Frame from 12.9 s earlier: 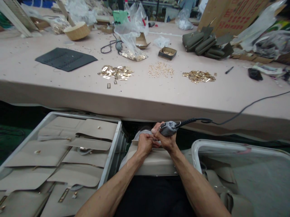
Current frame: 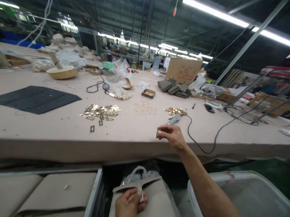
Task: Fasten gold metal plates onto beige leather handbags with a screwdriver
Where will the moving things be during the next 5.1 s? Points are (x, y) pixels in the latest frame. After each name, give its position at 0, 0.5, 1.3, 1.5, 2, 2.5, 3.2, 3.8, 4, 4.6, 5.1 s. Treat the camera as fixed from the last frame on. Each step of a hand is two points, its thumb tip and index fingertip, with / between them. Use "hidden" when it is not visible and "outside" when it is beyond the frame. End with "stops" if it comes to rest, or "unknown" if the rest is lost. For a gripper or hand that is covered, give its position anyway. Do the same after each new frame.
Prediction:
beige leather handbag: (143, 199) (148, 209) (151, 208) (151, 209) (150, 212) (151, 214) (151, 214) (153, 216) (155, 216) (154, 212) (154, 213)
gold metal plate: (159, 134) (149, 190) (153, 192) (154, 196) (154, 197) (154, 198) (152, 202) (154, 192) (156, 191) (153, 189) (154, 190)
left hand: (145, 184)/(141, 189) (151, 191)/(149, 190) (157, 193)/(155, 192) (158, 192)/(154, 192) (155, 195)/(152, 192) (153, 189)/(153, 193) (151, 195)/(150, 191) (150, 188)/(150, 198) (155, 192)/(151, 188) (155, 188)/(150, 186) (154, 189)/(150, 189)
right hand: (158, 132)/(158, 129) (148, 185)/(147, 183) (153, 188)/(150, 186) (153, 189)/(150, 188) (154, 189)/(151, 188) (153, 192)/(151, 190) (153, 202)/(150, 197) (153, 185)/(150, 189) (154, 183)/(152, 187) (153, 184)/(150, 182) (152, 183)/(151, 186)

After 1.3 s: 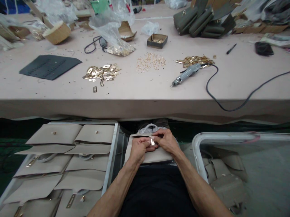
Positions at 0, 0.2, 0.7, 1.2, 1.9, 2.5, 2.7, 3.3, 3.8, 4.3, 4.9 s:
gold metal plate: (152, 140) (153, 143) (154, 143) (154, 144) (151, 146) (151, 140) (152, 139) (152, 139) (153, 139) (154, 139) (155, 139)
left hand: (155, 141)/(154, 140) (156, 141)/(153, 141) (154, 143)/(152, 140) (153, 139)/(153, 141) (151, 142)/(151, 140) (150, 137)/(149, 144) (151, 140)/(149, 137) (153, 138)/(150, 136) (153, 138)/(150, 138) (156, 141)/(154, 137) (156, 143)/(153, 139)
right hand: (153, 138)/(151, 137) (153, 138)/(151, 137) (154, 139)/(152, 138) (152, 140)/(151, 139) (151, 146)/(149, 143) (150, 136)/(148, 138) (150, 134)/(149, 137) (152, 135)/(150, 134) (151, 134)/(151, 136) (156, 135)/(153, 136) (155, 135)/(153, 135)

